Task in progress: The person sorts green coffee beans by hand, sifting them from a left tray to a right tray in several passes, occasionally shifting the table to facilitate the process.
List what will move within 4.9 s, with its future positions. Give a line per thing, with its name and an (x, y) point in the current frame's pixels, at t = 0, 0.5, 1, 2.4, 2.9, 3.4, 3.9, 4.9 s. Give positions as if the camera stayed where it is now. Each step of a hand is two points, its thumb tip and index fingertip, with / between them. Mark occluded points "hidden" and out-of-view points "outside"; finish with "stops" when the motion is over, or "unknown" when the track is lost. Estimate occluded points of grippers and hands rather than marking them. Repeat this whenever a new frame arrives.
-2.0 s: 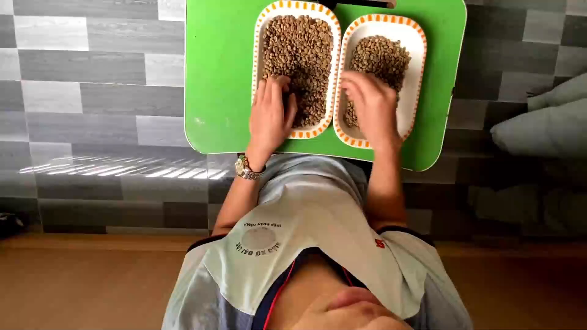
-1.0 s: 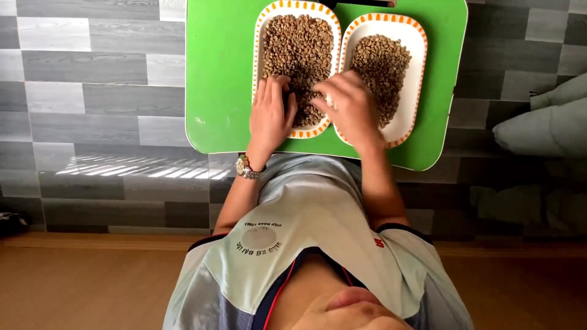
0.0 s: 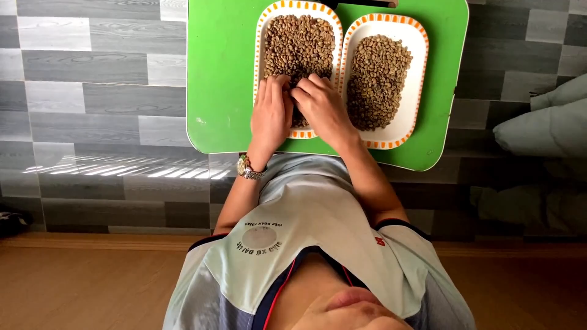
right hand: (300, 95)/(296, 96) (304, 94)/(296, 91) (307, 95)/(301, 88) (307, 88)/(306, 87) (306, 87)/(303, 86) (346, 87)/(339, 83) (309, 96)/(307, 84) (342, 86)/(342, 85)

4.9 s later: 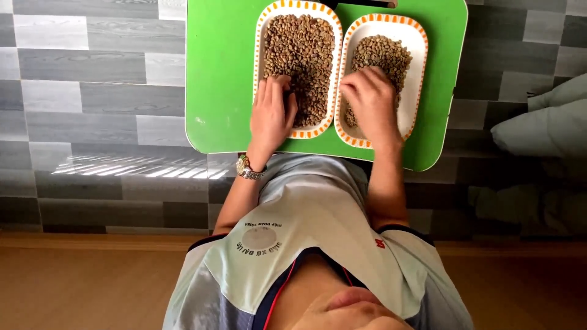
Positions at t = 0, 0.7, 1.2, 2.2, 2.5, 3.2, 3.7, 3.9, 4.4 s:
right hand: (343, 85)/(343, 84) (307, 88)/(306, 72) (304, 86)/(304, 81) (306, 85)/(305, 84) (345, 83)/(343, 82) (306, 89)/(302, 79) (301, 88)/(300, 83) stops

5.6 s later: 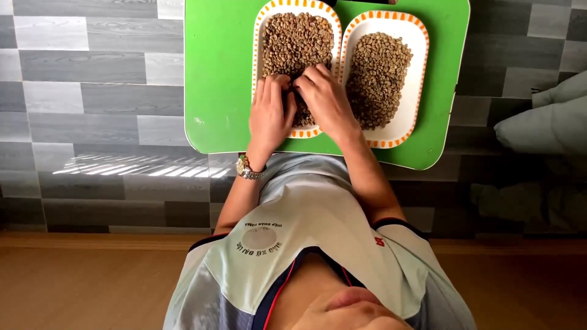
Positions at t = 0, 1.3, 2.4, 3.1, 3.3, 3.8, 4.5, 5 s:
left hand: (292, 95)/(289, 82) (293, 95)/(291, 81) (292, 96)/(289, 82) (291, 96)/(289, 81) (291, 96)/(289, 81) (303, 99)/(292, 89) (299, 99)/(296, 95) (297, 99)/(294, 95)
right hand: (301, 87)/(300, 85) (316, 94)/(313, 84) (302, 94)/(305, 88) (300, 92)/(311, 93) (299, 91)/(311, 93) (342, 86)/(352, 92) (306, 96)/(305, 86) (304, 96)/(305, 90)

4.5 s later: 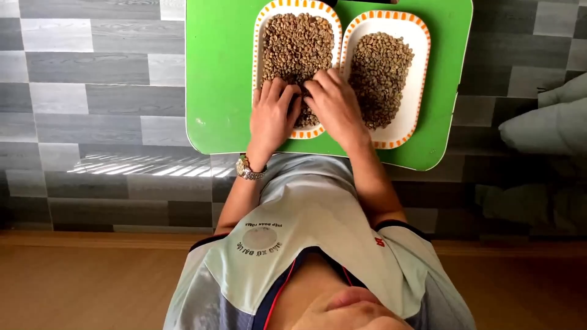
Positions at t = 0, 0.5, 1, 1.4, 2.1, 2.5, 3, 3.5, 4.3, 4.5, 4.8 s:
right hand: (308, 96)/(307, 86) (306, 95)/(307, 90) (304, 94)/(306, 91) (309, 92)/(308, 94) (359, 88)/(363, 89) (299, 91)/(305, 92) (299, 92)/(308, 94) (324, 89)/(328, 94) (304, 95)/(303, 91) stops

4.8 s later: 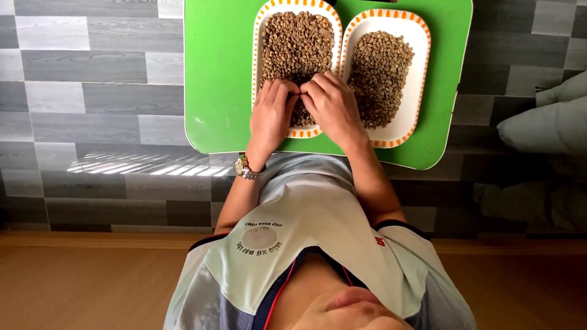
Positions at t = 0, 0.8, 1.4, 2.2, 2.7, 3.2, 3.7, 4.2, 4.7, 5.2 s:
left hand: (299, 96)/(297, 93) (293, 93)/(295, 91) (293, 94)/(293, 89) (293, 93)/(291, 85) (296, 96)/(294, 87) (296, 96)/(293, 88) (295, 96)/(292, 88) (295, 97)/(292, 90) (209, 78)/(180, 70) (203, 96)/(188, 96)
right hand: (305, 92)/(304, 91) (309, 91)/(308, 94) (339, 92)/(340, 87) (302, 90)/(303, 85) (303, 95)/(303, 86) (303, 99)/(301, 92) (302, 98)/(298, 90) (302, 97)/(299, 90) (364, 95)/(362, 92) (430, 89)/(446, 72)

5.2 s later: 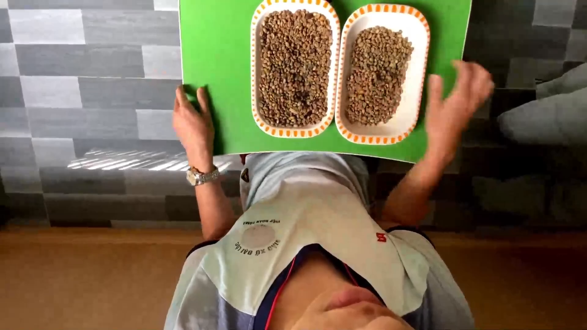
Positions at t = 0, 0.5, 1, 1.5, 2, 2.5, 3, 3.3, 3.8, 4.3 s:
green lap table: (323, 67) (319, 77) (319, 83) stops
left hand: (201, 90)/(185, 90) (202, 109)/(185, 107) (206, 105)/(185, 93) (296, 119)/(287, 103) (295, 115)/(294, 108) (294, 116)/(293, 110) (298, 118)/(299, 111) (301, 117)/(302, 112) (317, 122)/(320, 121) (302, 113)/(298, 107)
right hand: (433, 79)/(450, 62) (436, 97)/(455, 85) (434, 107)/(455, 98) (307, 121)/(310, 107) (307, 115)/(305, 104) (307, 113)/(301, 102) (314, 116)/(307, 104) (356, 109)/(358, 98) (312, 124)/(317, 124) (346, 115)/(351, 113)

